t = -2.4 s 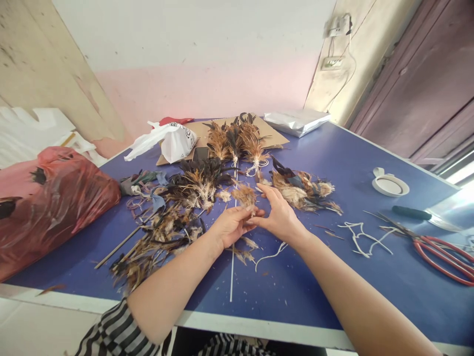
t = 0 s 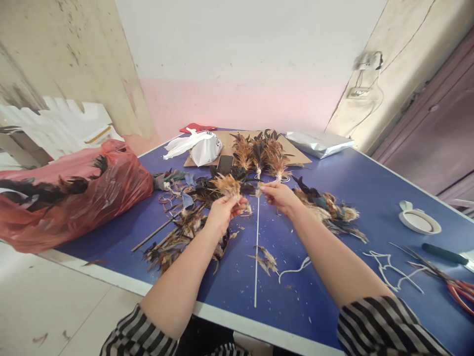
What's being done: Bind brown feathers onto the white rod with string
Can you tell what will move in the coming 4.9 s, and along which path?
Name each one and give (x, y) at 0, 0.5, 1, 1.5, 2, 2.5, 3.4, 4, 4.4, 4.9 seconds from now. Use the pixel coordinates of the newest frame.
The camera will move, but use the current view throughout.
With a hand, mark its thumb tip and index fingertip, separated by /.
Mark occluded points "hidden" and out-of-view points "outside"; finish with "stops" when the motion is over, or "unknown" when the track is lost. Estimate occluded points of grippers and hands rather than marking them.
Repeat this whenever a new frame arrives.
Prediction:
small bunch of brown feathers: (228, 187) (259, 206) (260, 207) (218, 184) (219, 187) (224, 188) (274, 203) (268, 205) (277, 214) (287, 229)
left hand: (239, 196)/(241, 198) (266, 219)/(268, 221) (267, 222)/(268, 225) (229, 190)/(229, 188) (232, 193)/(232, 193) (237, 197)/(238, 196) (282, 218)/(286, 219) (276, 218)/(279, 220) (281, 227)/(282, 229) (278, 237)/(279, 245)
right hand: (259, 189)/(259, 192) (269, 212)/(269, 216) (268, 224)/(265, 221) (263, 231)/(257, 222) (249, 210)/(244, 209) (264, 204)/(265, 207) (289, 231)/(286, 233) (283, 227)/(281, 229) (282, 233)/(280, 231) (285, 238)/(283, 230)

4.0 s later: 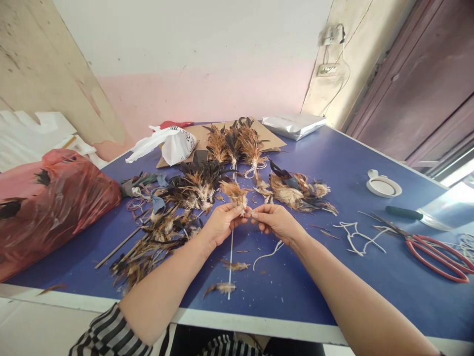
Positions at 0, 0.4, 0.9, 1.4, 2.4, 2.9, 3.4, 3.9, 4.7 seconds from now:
small bunch of brown feathers: (236, 195) (246, 202) (257, 215) (237, 199) (235, 199) (211, 186) (240, 203) (250, 208) (255, 212)
left hand: (244, 207)/(248, 208) (249, 215)/(252, 216) (249, 225)/(250, 233) (243, 212)/(244, 215) (243, 209)/(248, 209) (225, 196)/(227, 194) (246, 213)/(247, 213) (254, 221)/(251, 227) (258, 228)/(256, 237)
right hand: (252, 214)/(253, 216) (253, 220)/(252, 219) (256, 225)/(254, 217) (272, 199)/(275, 196) (248, 217)/(249, 221) (250, 215)/(252, 220) (248, 215)/(252, 221) (247, 224)/(250, 216) (249, 223)/(249, 223)

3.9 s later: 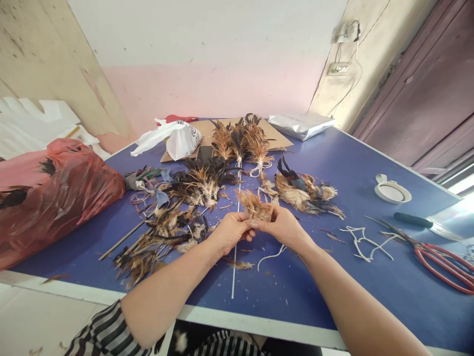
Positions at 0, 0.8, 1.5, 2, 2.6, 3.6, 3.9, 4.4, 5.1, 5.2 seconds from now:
small bunch of brown feathers: (256, 208) (262, 212) (262, 210) (246, 199) (258, 213) (266, 217) (250, 204) (248, 202) (251, 203) (253, 206)
left hand: (260, 221)/(257, 227) (265, 229)/(262, 237) (262, 228)/(262, 232) (253, 213)/(256, 216) (261, 226)/(263, 227) (268, 232)/(268, 231) (257, 218)/(259, 218) (252, 217)/(256, 215) (254, 215)/(258, 218) (257, 219)/(261, 222)
right hand: (254, 224)/(256, 216) (256, 223)/(256, 223) (254, 221)/(253, 217) (256, 222)/(261, 197) (256, 226)/(262, 196) (261, 226)/(259, 220) (259, 233)/(256, 219) (272, 220)/(262, 201) (263, 216)/(261, 214) (263, 217)/(261, 216)

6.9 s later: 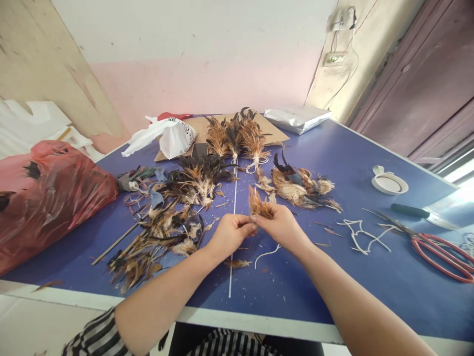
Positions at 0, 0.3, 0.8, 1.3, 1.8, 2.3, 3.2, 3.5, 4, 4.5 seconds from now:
small bunch of brown feathers: (260, 208) (259, 210) (241, 196) (249, 204) (254, 204) (258, 203) (253, 203) (261, 211) (269, 224) (267, 225)
short white string: (268, 252) (268, 252) (268, 252) (268, 252) (268, 252) (268, 252) (268, 252) (268, 252) (287, 242) (291, 242)
left hand: (257, 226)/(259, 230) (260, 227)/(259, 234) (248, 211)/(253, 211) (254, 217)/(260, 218) (256, 219)/(260, 223) (256, 220)/(260, 229) (256, 220)/(258, 228) (265, 232)/(270, 232) (274, 244)/(276, 242) (273, 245)/(276, 243)
right hand: (253, 218)/(255, 219) (254, 222)/(256, 222) (254, 220)/(256, 196) (255, 216)/(258, 198) (256, 214)/(256, 214) (259, 215)/(258, 216) (269, 214)/(269, 213) (304, 238)/(301, 239) (292, 229)/(292, 233) (304, 238)/(302, 238)

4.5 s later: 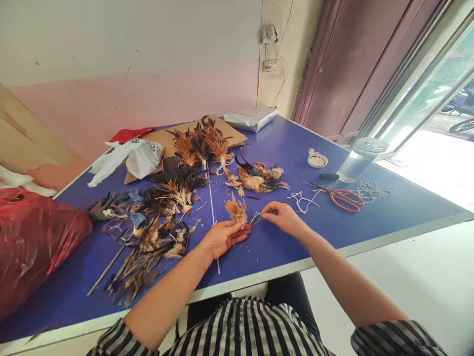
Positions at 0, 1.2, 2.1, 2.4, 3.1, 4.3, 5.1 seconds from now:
small bunch of brown feathers: (237, 213) (238, 213) (239, 214) (238, 214) (241, 217) (219, 200) (226, 208)
short white string: (254, 220) (252, 221) (251, 231) (252, 228) (237, 245) (228, 233) (228, 233)
left hand: (243, 226)/(245, 224) (242, 226)/(245, 225) (243, 226)/(246, 225) (243, 226)/(246, 226) (244, 231)/(247, 234) (223, 214)/(226, 212) (232, 222)/(229, 229)
right hand: (263, 214)/(263, 215) (259, 229)/(258, 229) (260, 228)/(261, 232) (263, 223)/(263, 225) (278, 204)/(278, 206) (233, 202)/(234, 204) (232, 219)/(231, 221)

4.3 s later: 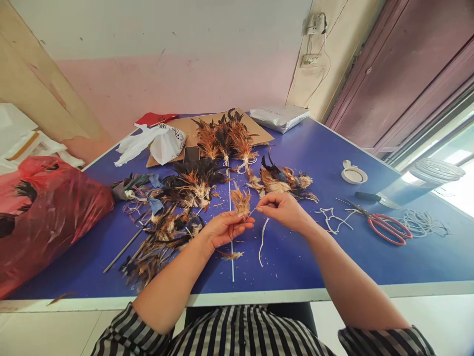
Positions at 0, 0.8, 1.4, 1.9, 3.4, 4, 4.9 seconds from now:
small bunch of brown feathers: (241, 203) (248, 213) (254, 208) (253, 204) (252, 203) (252, 210) (256, 203)
left hand: (244, 218)/(248, 217) (254, 229)/(249, 236) (250, 221)/(250, 229) (248, 217)/(246, 219) (240, 214)/(243, 214) (247, 222)/(248, 223) (247, 219)/(247, 223)
right hand: (259, 209)/(258, 210) (256, 227)/(253, 229) (255, 218)/(256, 219) (251, 219)/(249, 221) (246, 217)/(243, 221) (253, 216)/(254, 219) (250, 212)/(253, 216)

